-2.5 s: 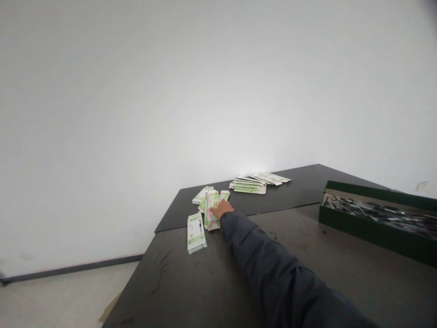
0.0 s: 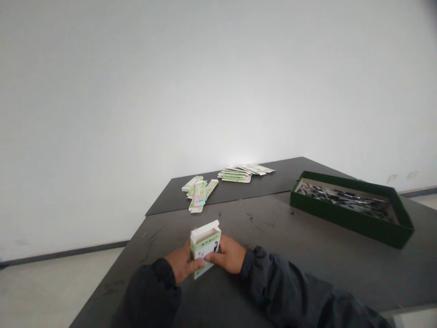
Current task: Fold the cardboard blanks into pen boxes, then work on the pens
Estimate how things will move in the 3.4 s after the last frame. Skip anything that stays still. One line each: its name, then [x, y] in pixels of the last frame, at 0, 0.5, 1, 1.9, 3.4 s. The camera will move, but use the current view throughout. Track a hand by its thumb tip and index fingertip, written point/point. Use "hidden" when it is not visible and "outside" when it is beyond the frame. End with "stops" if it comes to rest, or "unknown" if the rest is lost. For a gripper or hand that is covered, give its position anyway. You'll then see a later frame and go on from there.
white and green pen box: [206, 249] [204, 253] [204, 257] [207, 258] [210, 256]
left hand: [204, 260]/[206, 238] [195, 267]/[203, 237] [186, 290]/[186, 237] [194, 301]/[197, 247] [190, 308]/[191, 256]
right hand: [208, 260]/[202, 249] [214, 250]/[211, 226] [216, 249]/[213, 234] [214, 235]/[205, 236] [216, 243]/[211, 225]

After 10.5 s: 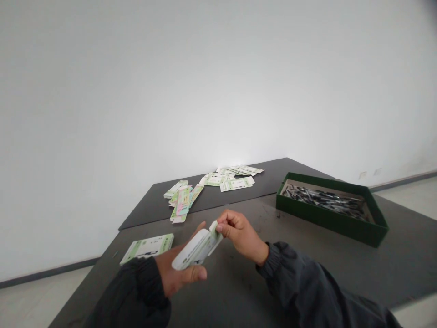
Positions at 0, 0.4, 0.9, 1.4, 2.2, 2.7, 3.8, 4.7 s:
white and green pen box: [199, 247] [208, 255] [199, 254] [205, 249] [209, 254] [214, 250] [210, 257] [215, 259]
left hand: [207, 275]/[208, 226] [210, 259]/[223, 247] unknown
right hand: [220, 227]/[220, 228] [224, 230]/[218, 226] [201, 272]/[202, 236] [207, 256]/[207, 231] [215, 262]/[206, 244] [219, 251]/[210, 233] [207, 298]/[215, 225] [220, 279]/[208, 229]

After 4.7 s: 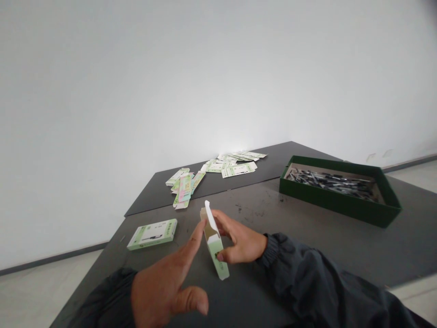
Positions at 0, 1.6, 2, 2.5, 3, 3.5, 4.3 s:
white and green pen box: [215, 243] [217, 246] [218, 246] [218, 249] [219, 248] [221, 252] [227, 259]
left hand: [207, 308]/[203, 224] [215, 322]/[210, 244] [220, 319]/[212, 243] [217, 318]/[214, 249] [214, 319]/[212, 247] [214, 312]/[211, 243] [209, 314]/[207, 228]
right hand: [221, 262]/[206, 213] [219, 264]/[215, 218] [218, 257]/[215, 213] [220, 268]/[214, 223] [219, 263]/[216, 220] [222, 268]/[212, 223] [242, 264]/[208, 219]

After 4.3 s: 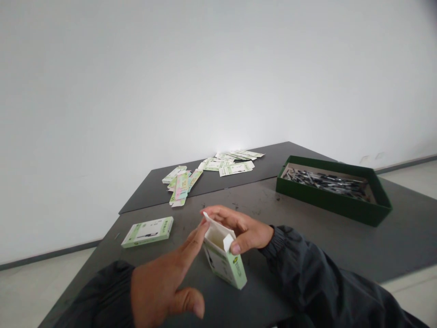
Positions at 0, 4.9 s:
white and green pen box: [224, 255] [222, 228]
right hand: [239, 260]/[205, 216] [236, 212]/[223, 206]

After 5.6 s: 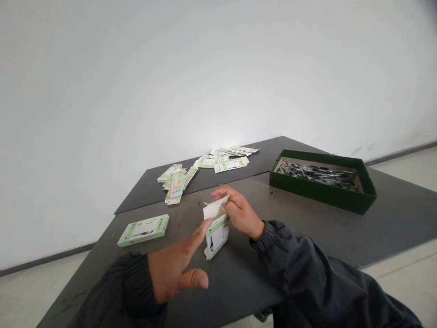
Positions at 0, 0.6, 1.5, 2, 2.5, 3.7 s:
white and green pen box: [216, 230] [210, 234] [208, 232] [208, 233] [209, 233] [213, 236]
left hand: [211, 280]/[210, 219] [195, 278]/[199, 224] [191, 273]/[193, 226] unknown
right hand: [227, 206]/[214, 197] [216, 215]/[205, 214] [217, 209]/[207, 212] [216, 211]/[205, 214] [214, 214]/[204, 214] [211, 222]/[200, 218]

